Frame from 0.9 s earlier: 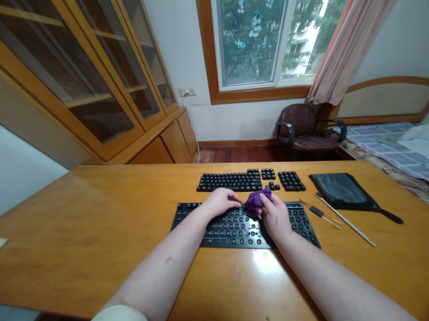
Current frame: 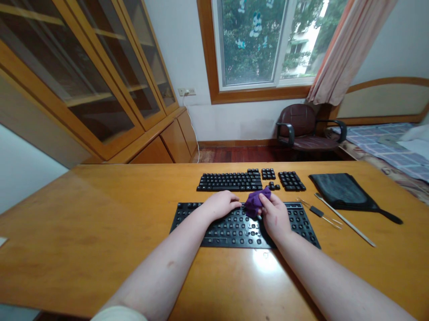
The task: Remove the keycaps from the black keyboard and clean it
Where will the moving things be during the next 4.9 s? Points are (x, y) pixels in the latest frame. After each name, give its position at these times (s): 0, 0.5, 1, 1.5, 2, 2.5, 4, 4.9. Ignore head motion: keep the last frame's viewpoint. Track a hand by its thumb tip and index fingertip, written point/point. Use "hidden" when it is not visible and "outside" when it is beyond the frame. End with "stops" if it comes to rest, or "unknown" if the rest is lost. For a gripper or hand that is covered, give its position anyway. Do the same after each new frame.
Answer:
black keycap: (249, 171) (249, 171) (249, 170) (249, 169) (247, 164) (240, 197) (244, 201) (245, 199)
left hand: (242, 205)/(242, 202) (241, 204)/(240, 203) (244, 169)/(244, 169) (250, 170)/(249, 169) (246, 166)/(246, 165) (238, 199)/(238, 194) (243, 204)/(245, 200) (243, 202)/(247, 196)
right hand: (260, 195)/(255, 196) (259, 195)/(254, 196) (257, 197)/(253, 199) (258, 196)/(252, 198) (260, 195)/(254, 198) (251, 200)/(247, 194) (247, 205)/(245, 201) (249, 200)/(249, 202)

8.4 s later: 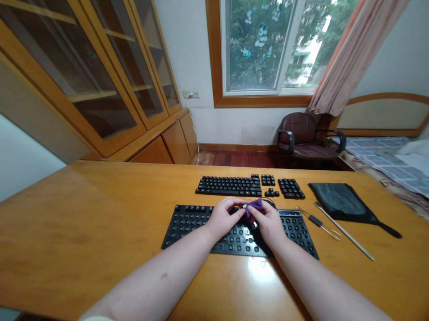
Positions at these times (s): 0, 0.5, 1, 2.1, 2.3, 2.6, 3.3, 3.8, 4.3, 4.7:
purple cleaning cloth: (253, 208) (253, 208) (253, 209) (250, 207) (252, 208) (253, 208) (256, 208) (255, 209) (248, 229) (248, 228)
left hand: (244, 210)/(246, 204) (244, 211)/(246, 204) (239, 205)/(241, 196) (243, 210)/(245, 206) (244, 213)/(247, 208) (244, 213)/(246, 209) (244, 208)/(243, 204) (244, 210)/(246, 203) stops
right hand: (248, 206)/(248, 208) (248, 207)/(248, 208) (249, 208)/(250, 211) (247, 208)/(244, 203) (246, 209)/(245, 207) (247, 208)/(247, 206) (254, 203)/(252, 205) (250, 206)/(250, 207) (244, 236)/(246, 239) (243, 233)/(245, 236)

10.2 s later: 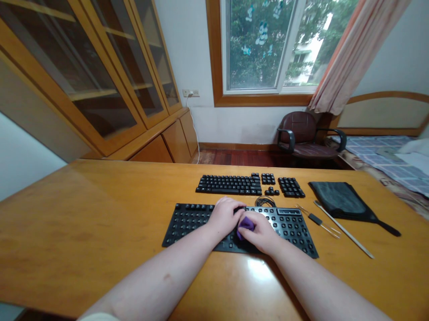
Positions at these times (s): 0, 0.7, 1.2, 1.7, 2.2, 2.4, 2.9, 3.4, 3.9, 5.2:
purple cleaning cloth: (245, 226) (245, 228) (246, 229) (261, 215) (262, 215) (262, 215) (266, 216) (257, 220) (249, 226) (255, 224)
black keyboard: (238, 230) (238, 230) (238, 230) (238, 230) (238, 230) (238, 230) (238, 229) (229, 230) (225, 231) (220, 231)
left hand: (244, 211)/(247, 208) (238, 204)/(244, 201) (241, 210)/(246, 206) (242, 210)/(244, 208) (242, 210)/(243, 207) (242, 210)/(244, 207) (236, 209)/(243, 208) (227, 208)/(237, 206) (231, 210)/(239, 204) (254, 184)/(253, 183)
right hand: (241, 228)/(242, 233) (240, 231)/(241, 235) (242, 235)/(243, 237) (271, 204)/(267, 207) (273, 203)/(272, 208) (273, 204)/(272, 208) (277, 202)/(276, 209) (259, 202)/(261, 212) (249, 212)/(252, 222) (261, 204)/(261, 214)

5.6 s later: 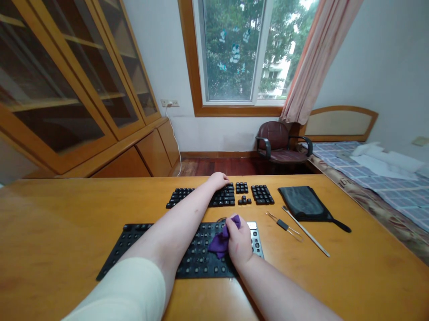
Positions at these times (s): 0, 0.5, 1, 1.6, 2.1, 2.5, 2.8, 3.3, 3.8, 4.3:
purple cleaning cloth: (223, 238) (223, 238) (221, 229) (221, 229) (222, 224) (222, 222) (220, 225) (217, 227) stops
black keycap: (227, 182) (223, 180) (210, 209) (212, 213) (214, 217) (212, 215) (214, 216) stops
left hand: (230, 183)/(229, 183) (224, 178)/(225, 178) (207, 209)/(213, 204) (219, 223)/(223, 214) (212, 217)/(216, 216) (213, 217)/(212, 212) (214, 219)/(218, 211) (213, 220)/(219, 212) (213, 219)/(216, 211) (214, 219)/(215, 210)
right hand: (228, 218)/(230, 229) (228, 218)/(229, 229) (226, 225)/(226, 215) (225, 224)/(223, 224) (224, 222)/(224, 213) (228, 215)/(226, 211) (228, 218)/(220, 216) (218, 222)/(219, 211) (216, 224)/(218, 212) (216, 222)/(216, 213)

